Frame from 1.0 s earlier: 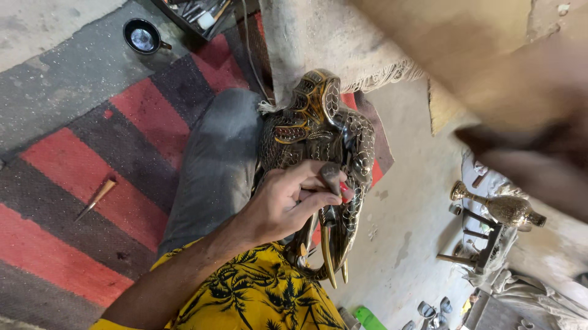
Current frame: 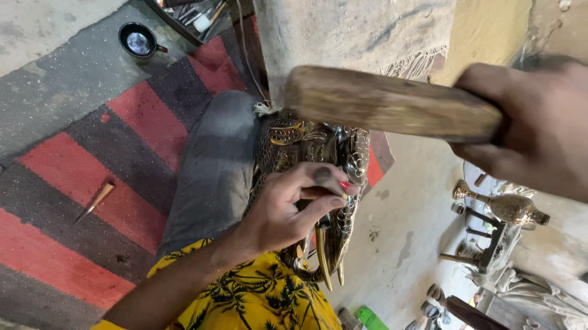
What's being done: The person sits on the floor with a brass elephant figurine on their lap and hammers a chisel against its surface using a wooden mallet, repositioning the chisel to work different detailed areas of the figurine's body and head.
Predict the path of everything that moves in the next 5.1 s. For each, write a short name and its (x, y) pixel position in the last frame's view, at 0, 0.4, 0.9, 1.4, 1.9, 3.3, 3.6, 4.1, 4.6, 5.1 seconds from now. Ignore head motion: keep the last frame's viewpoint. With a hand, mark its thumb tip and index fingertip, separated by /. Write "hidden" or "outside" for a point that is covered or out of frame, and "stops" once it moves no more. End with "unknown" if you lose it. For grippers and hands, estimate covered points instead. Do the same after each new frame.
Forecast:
dark metal chisel: (327, 180) (371, 189) (374, 195) (385, 202) (386, 220) (354, 187) (359, 193) (348, 191) (357, 186) (364, 188)
wooden mallet: (395, 104) (473, 149) (455, 188) (569, 207) (572, 248) (534, 192) (500, 173) (554, 130) (466, 156) (466, 175)
left hand: (338, 200)/(341, 175) (357, 207)/(372, 182) (360, 207)/(381, 181) (362, 215)/(389, 190) (360, 227)/(396, 214) (346, 208)/(363, 179) (347, 213)/(366, 188) (339, 209)/(353, 184) (348, 210)/(357, 185) (353, 213)/(365, 185)
right hand: (459, 148)/(459, 114) (490, 201)/(493, 166) (481, 211)/(478, 183) (505, 214)/(507, 206) (497, 225)/(507, 224) (474, 236)/(480, 214) (502, 216)/(507, 182) (490, 200)/(494, 171) (516, 193)/(513, 156) (502, 204)/(502, 176)

